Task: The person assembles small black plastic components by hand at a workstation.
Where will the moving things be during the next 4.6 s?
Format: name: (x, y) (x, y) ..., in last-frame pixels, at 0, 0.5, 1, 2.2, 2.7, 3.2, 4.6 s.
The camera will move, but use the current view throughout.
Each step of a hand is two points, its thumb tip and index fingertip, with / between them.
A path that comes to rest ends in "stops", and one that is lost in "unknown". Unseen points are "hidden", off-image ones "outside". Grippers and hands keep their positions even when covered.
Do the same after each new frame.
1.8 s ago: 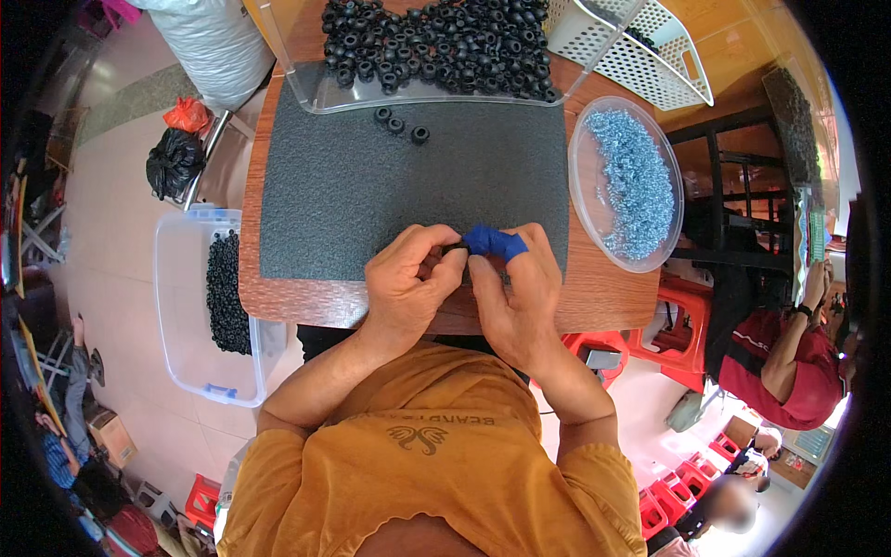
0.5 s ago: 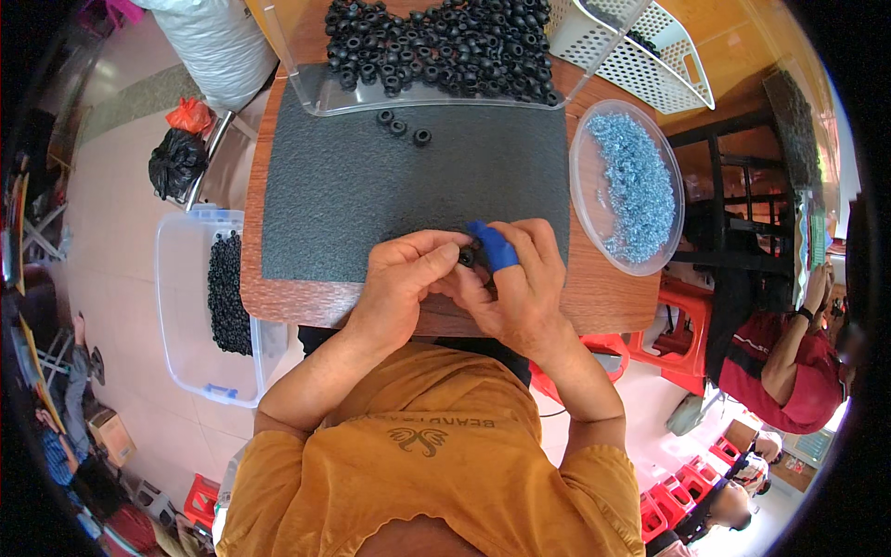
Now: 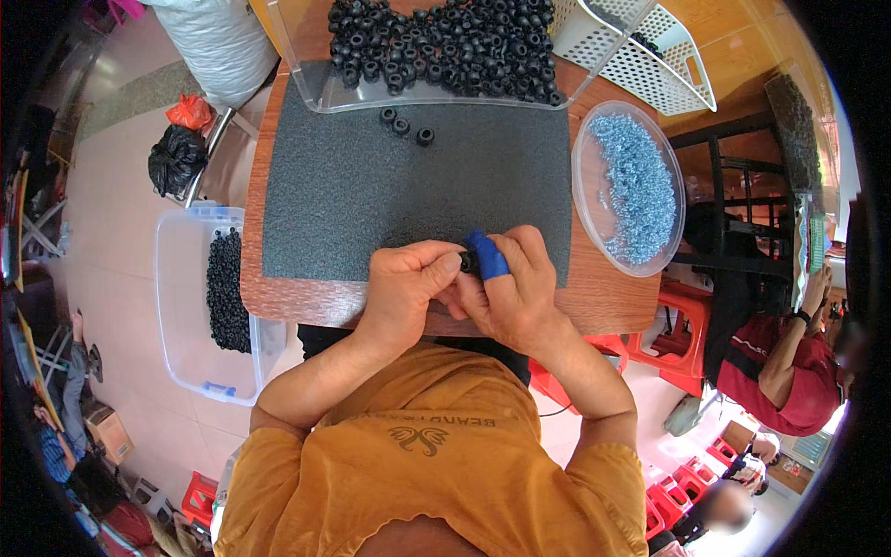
left hand: (457, 254)/(470, 256) (459, 250)/(476, 264) (399, 137)/(396, 105) (481, 124)/(505, 97) (474, 166)/(496, 137) (561, 123)/(586, 105) (579, 243)/(585, 219)
right hand: (469, 272)/(482, 244) (472, 271)/(483, 263) (670, 42)/(691, 57) (618, 191)/(636, 201) (603, 212)/(610, 212) (595, 212)/(607, 212) (575, 123)/(582, 116)

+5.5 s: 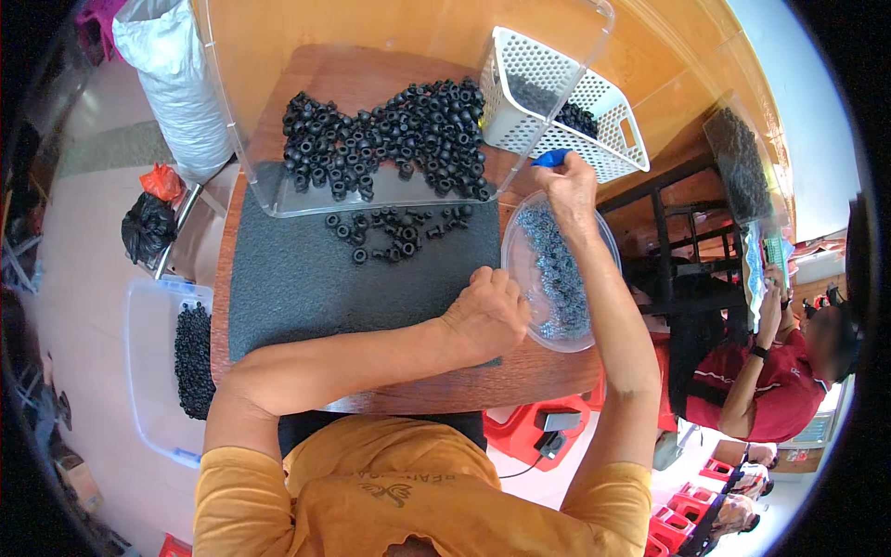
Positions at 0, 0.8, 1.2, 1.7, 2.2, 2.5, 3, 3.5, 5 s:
round black plastic housing: (359, 255) (359, 255) (361, 271) (364, 294) (394, 337) (397, 344) (393, 337) hidden hidden
left hand: (511, 318)/(504, 310) (392, 310)/(390, 296) (361, 266)/(365, 248) (360, 300)/(366, 280) (391, 339)/(396, 323) (393, 341)/(399, 329) (394, 339)/(397, 322) (385, 322)/(389, 313) (397, 287)/(393, 283)
right hand: (537, 172)/(545, 172) (452, 300)/(461, 301) (435, 299)/(443, 298) (485, 324)/(497, 315) (526, 299)/(540, 299) (526, 290)/(538, 293) (467, 280)/(472, 265) (451, 271)/(456, 259) (414, 289)/(422, 275)

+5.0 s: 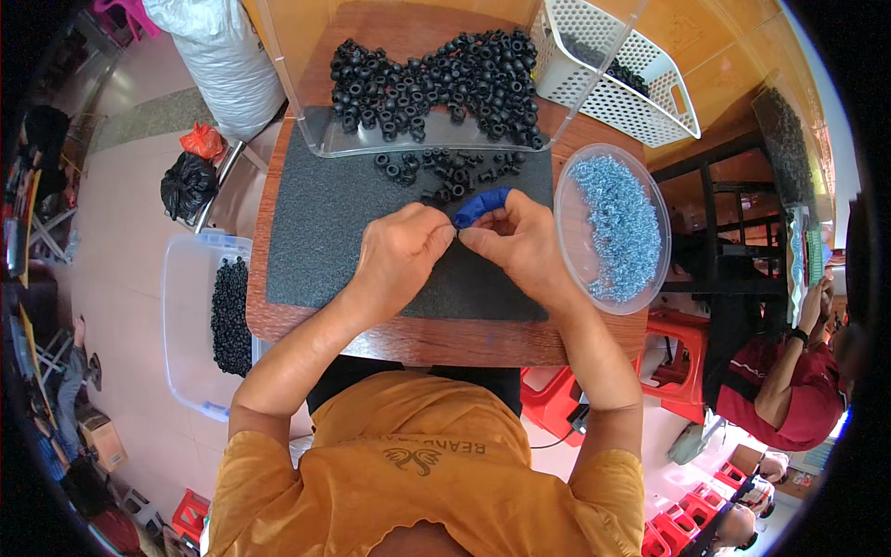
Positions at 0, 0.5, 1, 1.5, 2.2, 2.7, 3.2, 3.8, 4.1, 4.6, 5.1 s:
round black plastic housing: hidden hidden (439, 240) (441, 252) (449, 275) (433, 276) (434, 271) (452, 287) (442, 291) (442, 269) (449, 273)
small black plastic plunger: (481, 235) (481, 235) (481, 235) (481, 235) (481, 235) (481, 235) (470, 250) (454, 272) (444, 277) hidden hidden
small metal spring: hidden (470, 219) (458, 235) hidden hidden (443, 275) (442, 273) hidden hidden hidden hidden
left hand: (448, 230)/(444, 226) (445, 218)/(441, 228) (429, 234)/(444, 224) (439, 256)/(441, 234) (447, 282)/(449, 260) (432, 279)/(436, 260) (431, 272)/(438, 257) (440, 271)/(454, 268) (434, 274)/(442, 272) (435, 272)/(437, 268) (436, 270)/(445, 259)
right hand: (466, 233)/(474, 219) (481, 222)/(488, 207) (471, 240)/(478, 219) (455, 254)/(463, 234) (460, 276)/(471, 267) (504, 246)/(515, 230) (486, 249)/(486, 234) (461, 274)/(469, 255) (454, 281)/(458, 263) (455, 277)/(462, 265) (465, 269)/(470, 258)

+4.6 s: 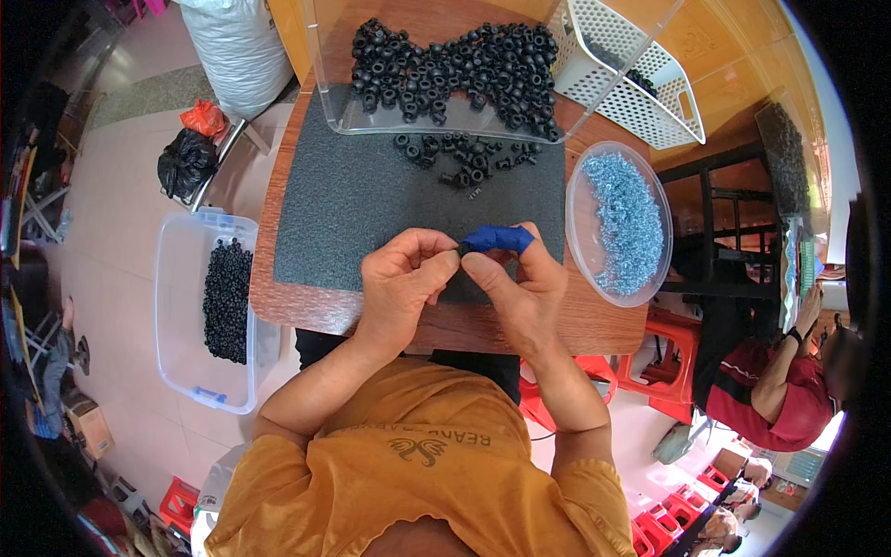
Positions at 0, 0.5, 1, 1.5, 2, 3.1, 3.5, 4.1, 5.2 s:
right hand: (472, 261)/(480, 248) (483, 252)/(489, 242) (482, 254)/(487, 242) (477, 255)/(481, 252) (476, 257)/(480, 254) (478, 265)/(483, 249) (476, 269)/(478, 252) (457, 280)/(473, 248) (454, 285)/(467, 270)

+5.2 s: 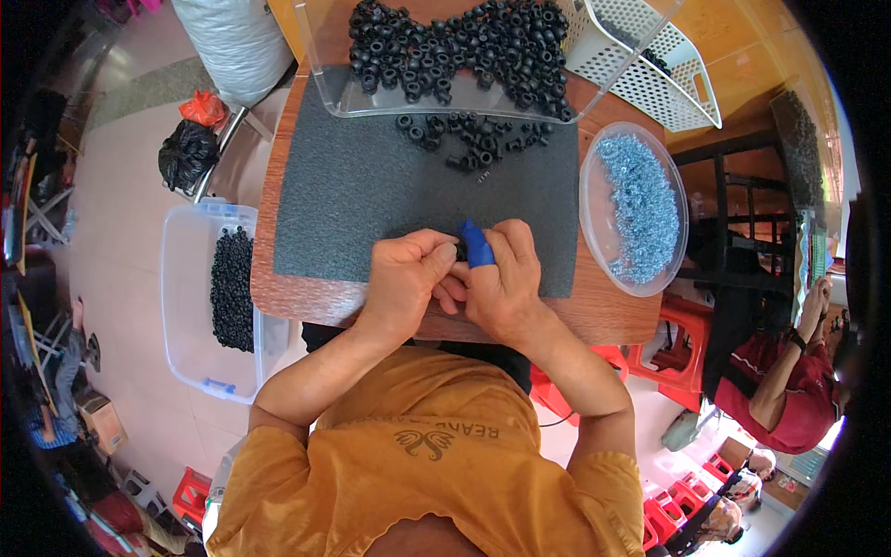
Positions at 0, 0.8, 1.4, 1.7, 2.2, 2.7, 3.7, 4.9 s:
small metal spring: (483, 177) (483, 177) (483, 177) (483, 177) (483, 177) (483, 177) (483, 177) (465, 220)
round black plastic housing: hidden hidden hidden hidden hidden (463, 184) (440, 228) (453, 217)
left hand: (451, 242)/(465, 248) (450, 238)/(466, 253) (446, 232)/(459, 248) (423, 206)/(426, 198) (464, 181)/(473, 150) (462, 176)/(462, 167) (435, 224)/(443, 217) (439, 211)/(454, 205)
right hand: (462, 272)/(475, 258) (467, 259)/(482, 239) (460, 255)/(484, 256) (593, 159)/(621, 158) (659, 72)/(676, 74) (542, 209)/(553, 186) (498, 189)/(496, 172) (473, 220)/(478, 198)

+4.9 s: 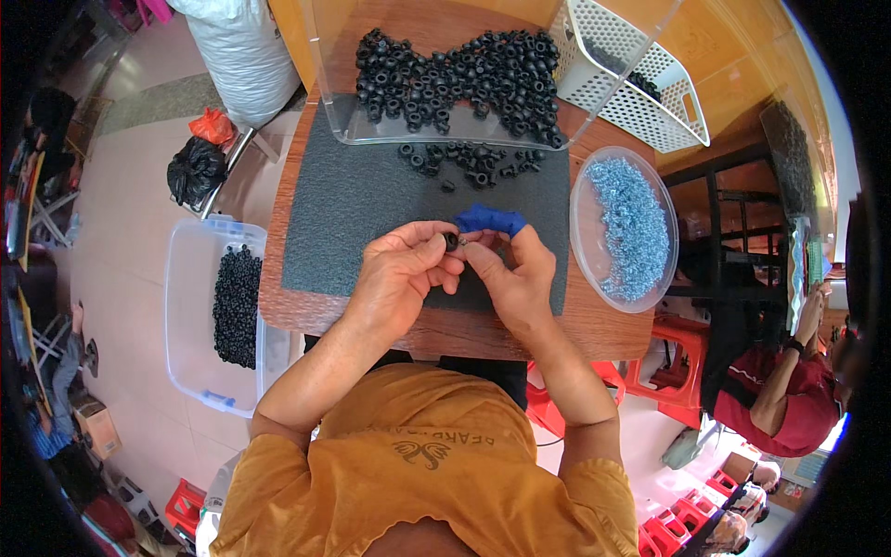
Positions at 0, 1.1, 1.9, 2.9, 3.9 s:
round black plastic housing: (450, 241) (455, 259) (427, 257) (444, 248) (457, 261)
left hand: (437, 235)/(451, 230) (452, 260)/(457, 247) (420, 255)/(429, 243) (444, 249)/(451, 238) (455, 264)/(459, 247)
right hand: (468, 244)/(473, 223) (465, 266)/(475, 233) (451, 196)/(456, 192) (458, 270)/(466, 255) (480, 271)/(490, 258)

